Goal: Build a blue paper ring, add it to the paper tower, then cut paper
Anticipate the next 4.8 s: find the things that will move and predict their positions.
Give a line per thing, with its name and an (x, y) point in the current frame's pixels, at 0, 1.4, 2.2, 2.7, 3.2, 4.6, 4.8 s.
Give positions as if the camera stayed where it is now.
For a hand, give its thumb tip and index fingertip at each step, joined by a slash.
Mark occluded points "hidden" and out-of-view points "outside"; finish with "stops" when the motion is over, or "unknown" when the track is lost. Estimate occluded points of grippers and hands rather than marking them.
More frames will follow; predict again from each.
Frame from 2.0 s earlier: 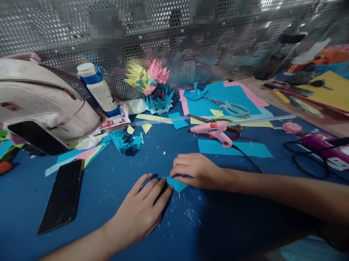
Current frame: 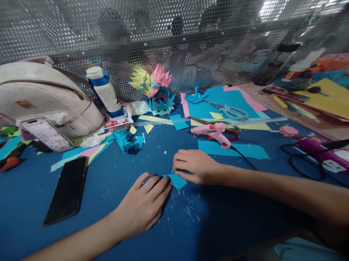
right hand: (175, 173)/(176, 173) (181, 169)/(176, 172) (179, 170)/(179, 173) (175, 171)/(171, 171) (175, 172)/(173, 172) (180, 179)/(178, 178) (180, 180)/(179, 179)

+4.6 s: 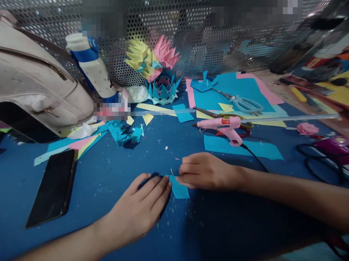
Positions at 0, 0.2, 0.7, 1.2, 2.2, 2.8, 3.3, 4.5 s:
small folded blue paper: (179, 188) (180, 190) (179, 189) (178, 191) (177, 196) stops
left hand: (164, 203)/(172, 187) (164, 204)/(172, 188) (163, 205)/(172, 185) (164, 207)/(173, 189) (165, 207)/(174, 188) (165, 208)/(174, 188) (165, 207)/(174, 189) (165, 210)/(175, 191)
right hand: (184, 183)/(181, 180) (184, 183)/(181, 181) (182, 183)/(182, 181) (183, 186)/(184, 184) (179, 188)/(176, 178) (178, 187)/(177, 180) (180, 189)/(179, 181) (180, 186)/(182, 183)

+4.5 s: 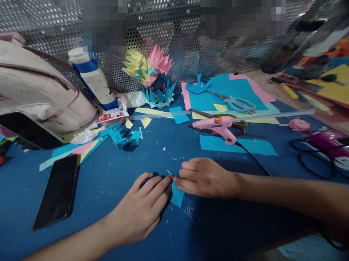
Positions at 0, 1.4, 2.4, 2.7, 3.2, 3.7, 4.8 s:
small folded blue paper: (177, 194) (177, 193) (176, 195) (178, 198) (182, 187) (180, 183) (180, 180)
left hand: (164, 207)/(173, 189) (163, 207)/(174, 189) (159, 203)/(172, 193) (169, 187)/(170, 184) (169, 180)/(171, 185) (166, 177)/(170, 181) (165, 186)/(169, 181)
right hand: (177, 183)/(179, 181) (176, 183)/(170, 176) (180, 191)/(184, 187) (182, 190)/(183, 189) (178, 177)/(177, 179) (179, 173)/(180, 176) (186, 178)/(190, 177)

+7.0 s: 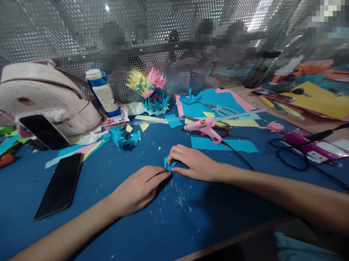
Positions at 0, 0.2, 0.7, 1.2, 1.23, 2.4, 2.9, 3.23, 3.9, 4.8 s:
small folded blue paper: (169, 165) (169, 166) (173, 181) (173, 179) (173, 179) (174, 175) (173, 174) (173, 175) stops
left hand: (156, 184)/(172, 175) (153, 183)/(171, 176) (166, 206)/(175, 198) (164, 201)/(175, 189) (164, 200)/(175, 189) (174, 205)/(184, 186) (174, 203)/(183, 184) (173, 203)/(183, 185) (170, 204)/(183, 189) (174, 213)/(182, 191)
right hand: (172, 170)/(170, 166) (173, 167)/(170, 167) (177, 181)/(170, 178) (175, 176)/(170, 177) (175, 173)/(170, 177) (180, 176)/(180, 176) (177, 174)/(179, 174) stops

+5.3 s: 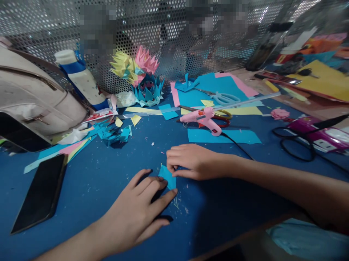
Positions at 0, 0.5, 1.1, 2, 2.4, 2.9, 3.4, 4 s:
left hand: (170, 222)/(178, 192) (175, 221)/(178, 186) (180, 219)/(179, 181) (171, 220)/(178, 191) (172, 223)/(177, 193) (171, 225)/(178, 195) (166, 216)/(176, 190) (168, 213)/(176, 189)
right hand: (171, 175)/(173, 173) (171, 174)/(174, 174) (172, 167)/(171, 170) (178, 176)/(184, 178) (178, 175)/(184, 176) (179, 179)/(186, 174) (175, 179)/(180, 180) (169, 177)/(170, 179)

